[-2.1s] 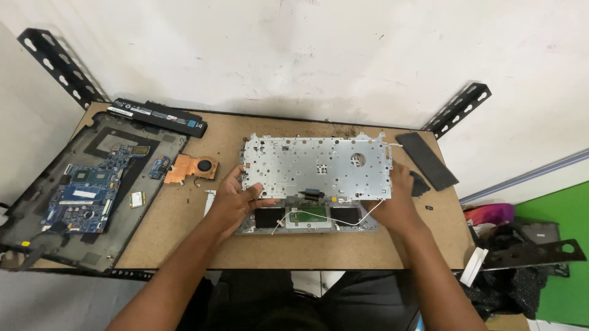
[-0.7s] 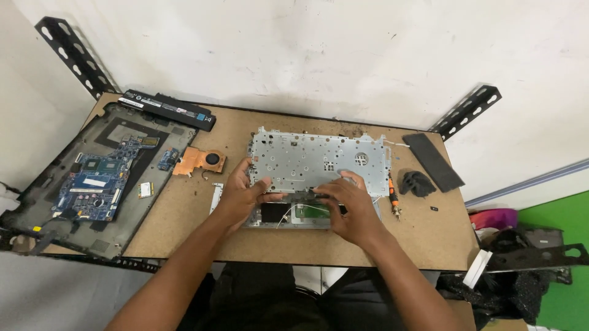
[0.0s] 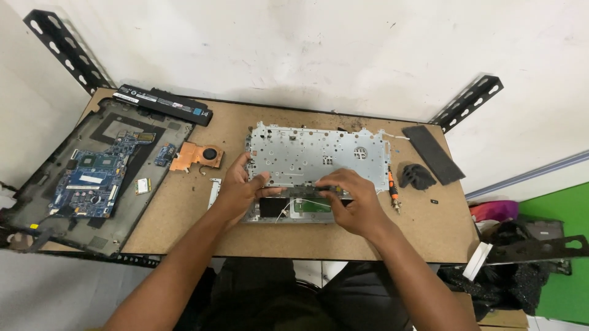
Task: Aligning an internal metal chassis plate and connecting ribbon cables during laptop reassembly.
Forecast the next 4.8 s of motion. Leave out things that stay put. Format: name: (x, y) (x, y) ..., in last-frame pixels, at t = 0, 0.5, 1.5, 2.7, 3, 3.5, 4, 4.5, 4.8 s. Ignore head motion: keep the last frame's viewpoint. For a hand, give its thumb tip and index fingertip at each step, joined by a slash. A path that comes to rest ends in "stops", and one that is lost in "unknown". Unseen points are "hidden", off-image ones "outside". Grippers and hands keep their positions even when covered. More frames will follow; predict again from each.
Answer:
left hand: (266, 176)/(263, 159) (268, 177)/(265, 160) (257, 185)/(249, 160) (256, 169)/(250, 151) (256, 169)/(248, 151) (256, 170)/(253, 158) (254, 168)/(252, 156) (251, 159)/(241, 145) (257, 164)/(255, 152)
right hand: (323, 190)/(316, 184) (327, 178)/(324, 170) (326, 188)/(322, 176) (368, 155)/(373, 147) (368, 154)/(374, 147) (368, 155)/(374, 149) (376, 149)/(381, 142) (382, 147)/(387, 138) (384, 146)/(390, 137)

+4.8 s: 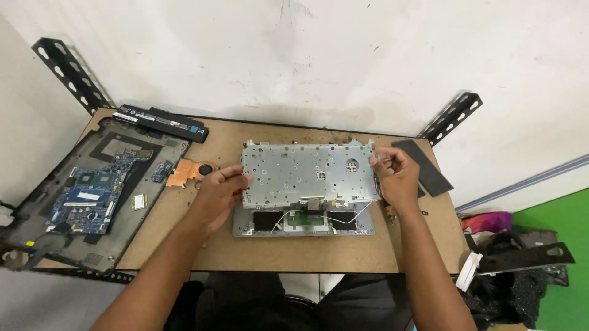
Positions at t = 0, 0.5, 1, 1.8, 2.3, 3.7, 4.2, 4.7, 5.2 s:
perforated silver metal plate: (310, 175) (311, 171) (315, 170) (311, 172) (306, 176) (280, 189) (279, 192) (268, 184) (257, 196)
left hand: (250, 178)/(248, 167) (246, 177)/(245, 166) (244, 172)/(243, 160) (237, 163)/(237, 156) (245, 174)/(236, 163) (218, 158)/(210, 143) (164, 146)/(173, 152) (202, 181)/(226, 181) (263, 203)/(252, 180)
right hand: (372, 159)/(377, 150) (375, 161)/(381, 154) (386, 161)/(393, 154) (384, 167)/(397, 155) (380, 173)/(395, 160) (359, 197)/(357, 193) (360, 200)/(357, 197) (351, 213)/(348, 208) (332, 233)/(332, 228)

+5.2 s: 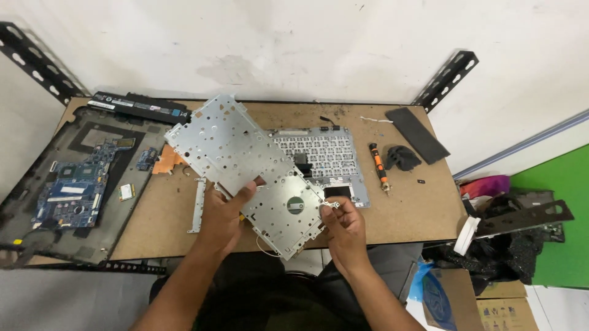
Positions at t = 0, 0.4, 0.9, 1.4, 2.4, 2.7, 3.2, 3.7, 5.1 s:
perforated silver metal plate: (247, 177) (251, 179) (258, 181) (249, 166) (272, 151) (276, 154) (277, 156) stops
crumpled black cloth: (402, 158) (402, 158) (402, 158) (398, 157) (384, 141) (319, 162) (293, 163) (282, 169) (325, 187)
left hand: (252, 183)/(240, 161) (254, 184)/(250, 160) (259, 191)/(258, 173) (245, 156)/(243, 147) (264, 149)/(266, 137) (265, 161)/(271, 142) (273, 166)/(277, 146) stops
right hand: (327, 209)/(327, 204) (326, 203)/(326, 194) (325, 207)/(322, 199) (402, 167)/(400, 155) (385, 147)/(386, 129) (323, 168)/(317, 154) (298, 166)/(287, 155) (288, 175)/(277, 164) (335, 191)/(327, 176)

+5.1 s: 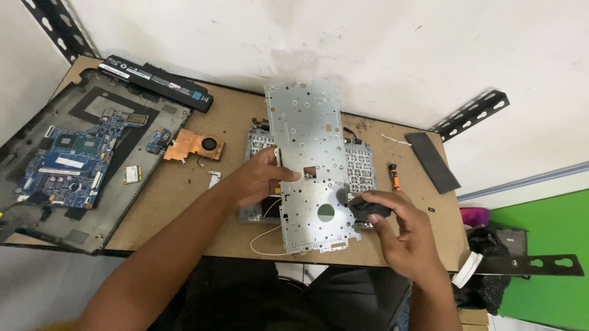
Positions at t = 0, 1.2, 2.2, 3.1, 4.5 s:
perforated silver metal plate: (308, 166) (315, 178) (314, 179) (310, 173) (311, 174)
crumpled black cloth: (366, 210) (345, 178) (341, 175) (326, 161) (327, 157)
left hand: (299, 177)/(303, 155) (305, 180)/(313, 164) (306, 181)/(312, 161) (303, 173)/(305, 161) (313, 156)/(304, 149)
right hand: (370, 214)/(363, 196) (355, 184)/(353, 178) (333, 183)/(333, 165) (317, 161)/(316, 156) (314, 157)/(316, 144)

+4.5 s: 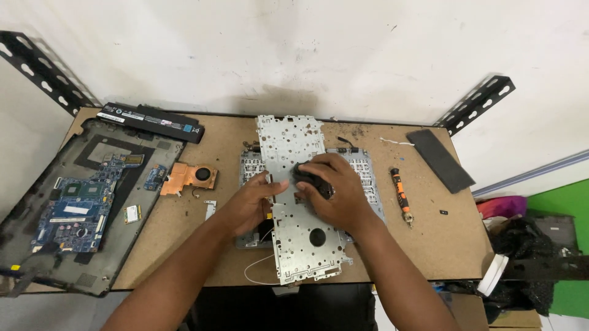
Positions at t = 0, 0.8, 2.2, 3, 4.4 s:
crumpled black cloth: (312, 178) (302, 181) (310, 168) (323, 161) (317, 174)
left hand: (296, 179)/(293, 170) (285, 173)/(303, 181) (291, 182)/(289, 176) (289, 182)/(271, 181) (301, 173)/(295, 176)
right hand: (298, 180)/(299, 166) (308, 186)/(302, 174) (318, 173)/(315, 166) (335, 166)/(318, 163) (315, 172)/(313, 169)

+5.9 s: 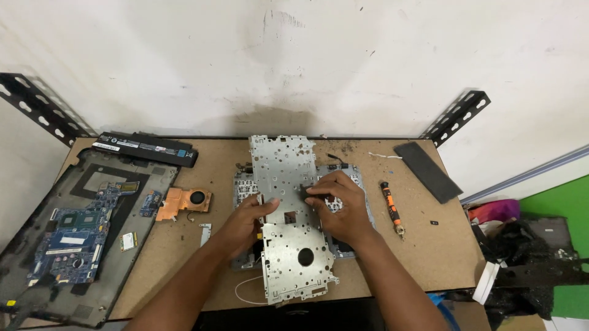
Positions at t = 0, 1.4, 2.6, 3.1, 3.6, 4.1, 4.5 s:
crumpled black cloth: (311, 194) (311, 196) (308, 239) (302, 261) (314, 243) (311, 247) (311, 253)
left hand: (288, 195)/(271, 204) (275, 199)/(279, 196) (278, 201)/(284, 202) (275, 202)/(266, 197) (273, 200)/(280, 196) (272, 199)/(280, 199) (271, 202)/(275, 197)
right hand: (306, 194)/(306, 192) (302, 205)/(306, 193) (304, 242)/(299, 233) (297, 269)/(295, 257) (303, 255)/(308, 231) (307, 260)/(308, 235) (310, 265)/(312, 243)

